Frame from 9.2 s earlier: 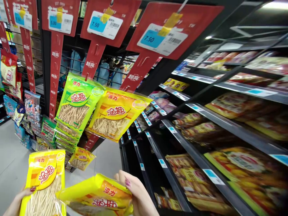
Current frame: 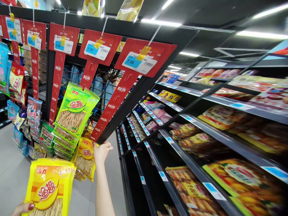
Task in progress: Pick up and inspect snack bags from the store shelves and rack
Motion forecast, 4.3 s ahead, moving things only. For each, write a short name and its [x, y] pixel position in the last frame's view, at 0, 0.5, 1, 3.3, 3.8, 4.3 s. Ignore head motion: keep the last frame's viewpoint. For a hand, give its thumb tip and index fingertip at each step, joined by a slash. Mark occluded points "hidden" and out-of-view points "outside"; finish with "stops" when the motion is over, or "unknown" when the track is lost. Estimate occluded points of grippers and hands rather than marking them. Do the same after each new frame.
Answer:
stack of yellow snack bags: hidden [49, 192] [54, 200] [52, 188] [45, 183] hidden
yellow snack bag: hidden hidden [57, 191] [100, 178] [91, 159] [89, 151]
right hand: [95, 142]/[103, 141] [94, 147]/[101, 146] [67, 165]/[65, 168] [111, 155]/[114, 163] [94, 139]/[95, 141] [98, 135]/[99, 138]

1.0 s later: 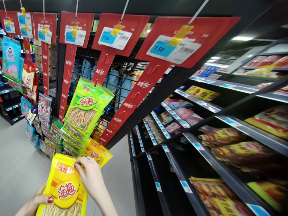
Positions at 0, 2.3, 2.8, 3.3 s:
stack of yellow snack bags: [63, 197] [61, 183] [54, 178] hidden
yellow snack bag: [66, 188] [114, 184] [101, 160] [100, 151]
left hand: [50, 198]/[58, 183] [52, 180]/[53, 171] [41, 175]/[45, 173] unknown
right hand: [77, 164]/[75, 167] [127, 160]/[130, 169] [106, 139]/[107, 141] [110, 135]/[111, 138]

